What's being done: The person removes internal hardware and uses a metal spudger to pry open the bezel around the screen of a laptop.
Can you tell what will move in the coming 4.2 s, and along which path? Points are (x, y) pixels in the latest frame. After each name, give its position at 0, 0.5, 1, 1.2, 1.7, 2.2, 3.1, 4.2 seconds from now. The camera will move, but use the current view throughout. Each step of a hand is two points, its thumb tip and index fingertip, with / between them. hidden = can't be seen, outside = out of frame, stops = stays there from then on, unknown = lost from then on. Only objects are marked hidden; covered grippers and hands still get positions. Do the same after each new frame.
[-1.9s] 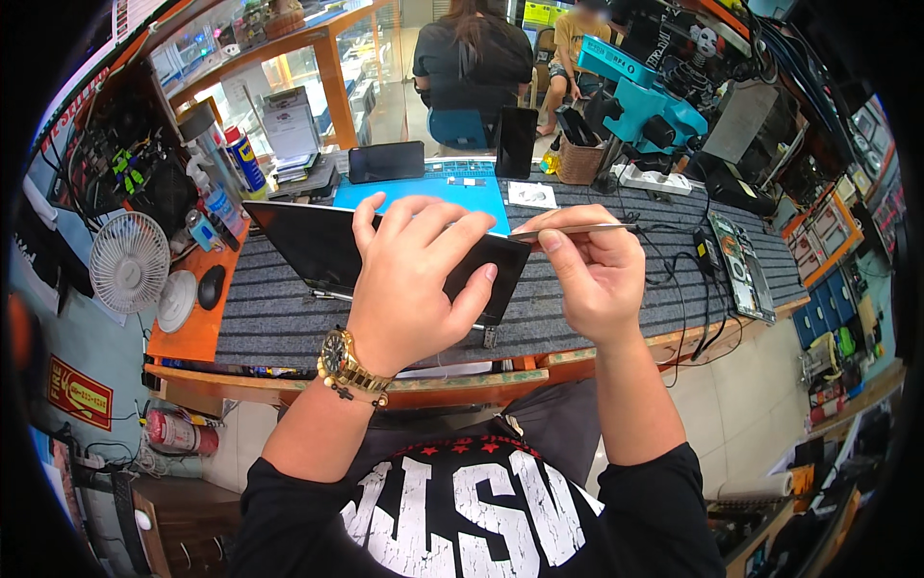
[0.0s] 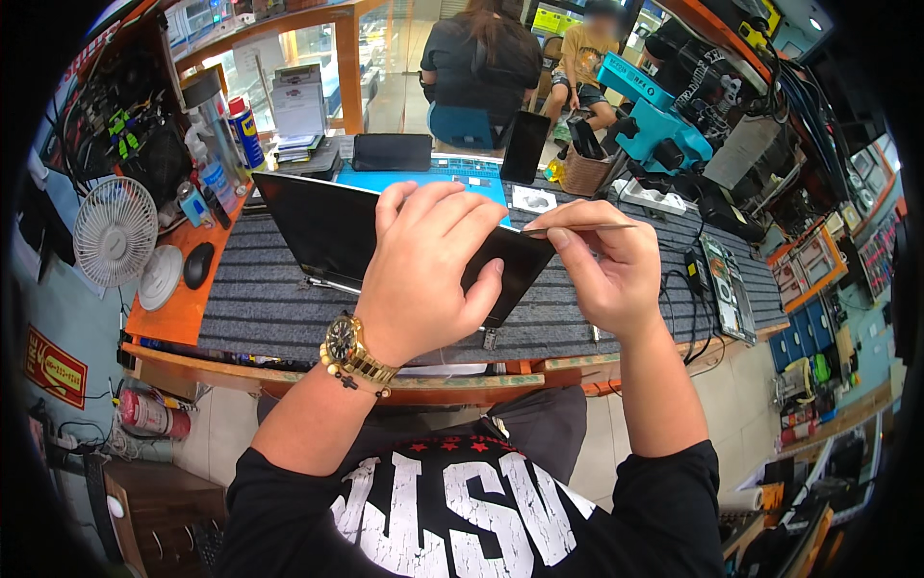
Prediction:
thin metal spudger: (580, 228) (577, 228) (570, 263) (575, 217) (594, 218) (588, 227) (576, 215) (570, 204)
right hand: (550, 244)/(550, 231) (550, 239)/(545, 227) (541, 249)/(536, 240) (552, 228)/(544, 219) (572, 228)/(567, 225) (565, 232)/(555, 226) (550, 233)/(547, 227) (555, 215)/(549, 207)

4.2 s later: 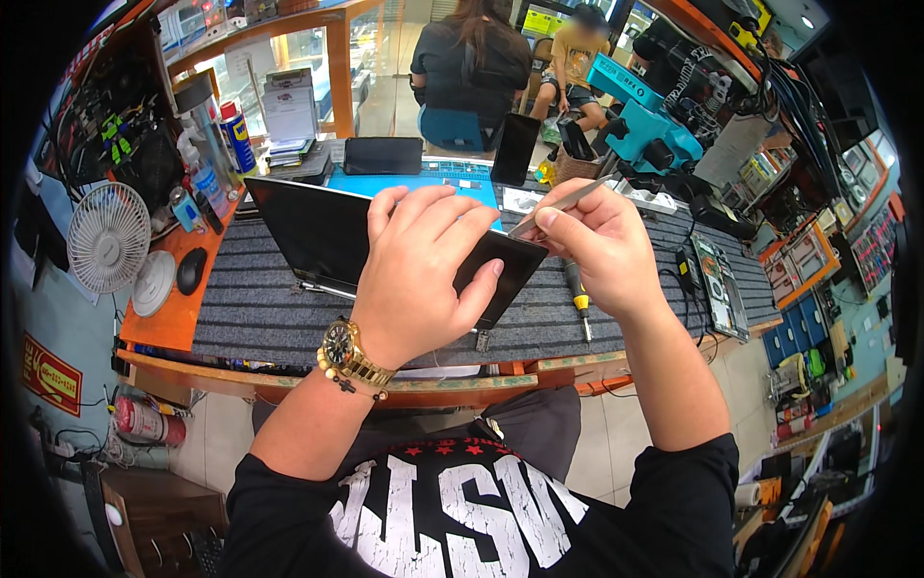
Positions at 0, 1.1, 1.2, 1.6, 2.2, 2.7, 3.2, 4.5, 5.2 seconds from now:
black laptop screen assembly: hidden (348, 241) (347, 241) (345, 242) (344, 242) (357, 242) (362, 239) (365, 235) (369, 235)
thin metal spudger: (559, 205) (559, 205) (559, 205) (556, 266) (576, 231) (576, 284) (598, 246) (587, 317) (584, 295)
right hand: (544, 216)/(538, 209) (540, 218)/(533, 210) (538, 218)/(529, 213) (524, 251)/(516, 240) (547, 241)/(536, 236) (549, 255)/(544, 245) (566, 252)/(560, 242) (560, 271)/(566, 264) (554, 276)/(564, 263)

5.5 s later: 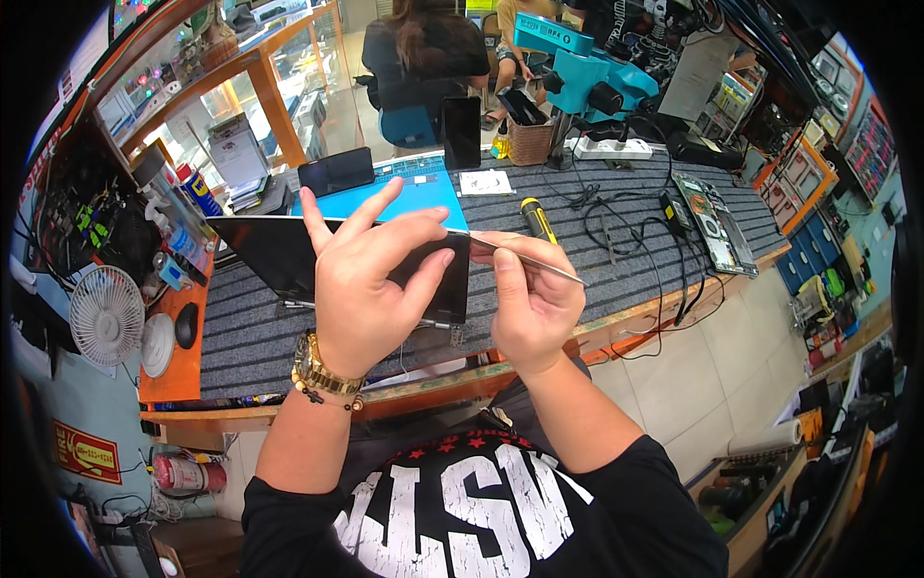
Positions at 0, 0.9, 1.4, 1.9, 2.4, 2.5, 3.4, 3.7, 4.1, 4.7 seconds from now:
thin metal spudger: (530, 262) (526, 221) (522, 277) (527, 272) (518, 285) (518, 286) (502, 322) (509, 292) (509, 297) (508, 304)
left hand: (440, 255)/(438, 243) (441, 257)/(438, 241) (447, 255)/(449, 239) (446, 263)/(452, 248) (430, 255)/(440, 246) (434, 258)/(454, 233) (427, 256)/(459, 221) stops
right hand: (499, 256)/(496, 238) (503, 231)/(487, 224) (483, 257)/(486, 241) (499, 265)/(497, 245) (489, 283)/(485, 270) (485, 283)/(480, 270) (474, 289)/(479, 284) (479, 287)/(477, 273) (481, 287)/(473, 272) (484, 303)/(474, 289)

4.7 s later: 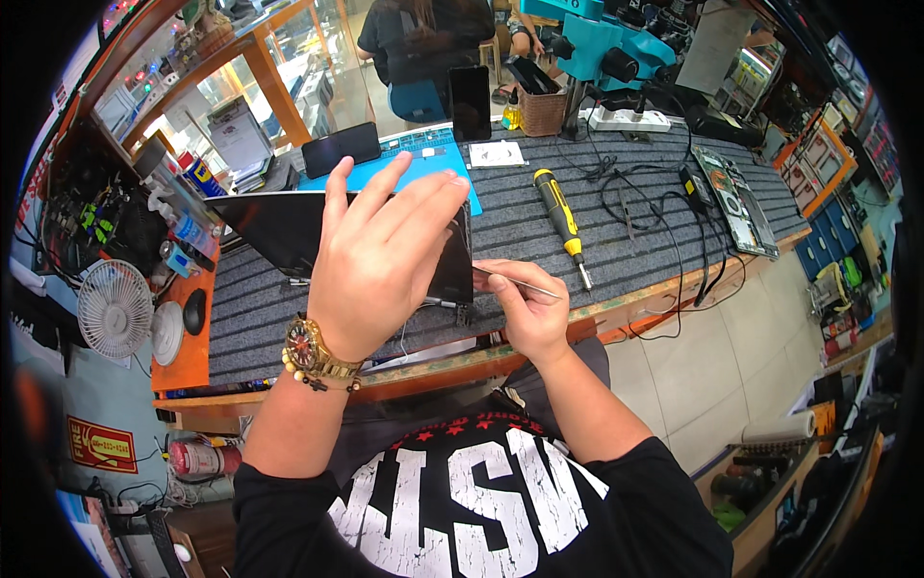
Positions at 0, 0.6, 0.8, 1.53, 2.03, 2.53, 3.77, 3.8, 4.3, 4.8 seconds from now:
thin metal spudger: (518, 282) (515, 301) (517, 283) (517, 283) (513, 310) (516, 287) (518, 281) (519, 281) (513, 311) (519, 278)

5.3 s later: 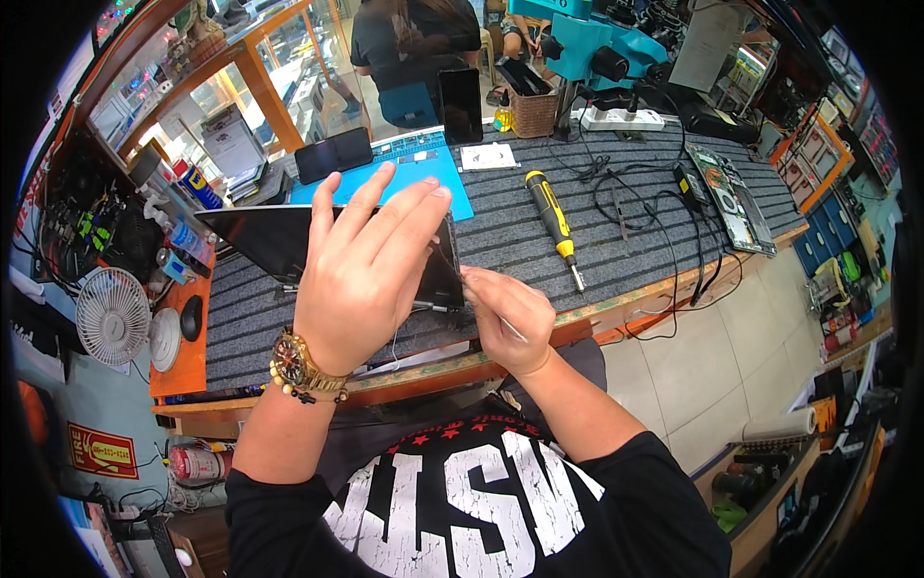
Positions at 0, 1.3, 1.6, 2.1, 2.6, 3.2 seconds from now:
black laptop screen assembly: (289, 244) (343, 174) (333, 216) (291, 255) stops
thin metal spudger: (502, 319) (552, 50) (492, 0) (384, 34) (315, 33) (328, 46)
left hand: (410, 238)/(444, 194) (251, 60)/(255, 26) (220, 147)/(215, 118) (228, 188)/(221, 151) (242, 201)/(226, 186) (241, 207)/(224, 180)
right hand: (469, 289)/(471, 279) (510, 46)/(487, 55) (431, 10)/(416, 33) (337, 77)/(355, 88) (281, 109)/(302, 114) (308, 119)/(326, 109)

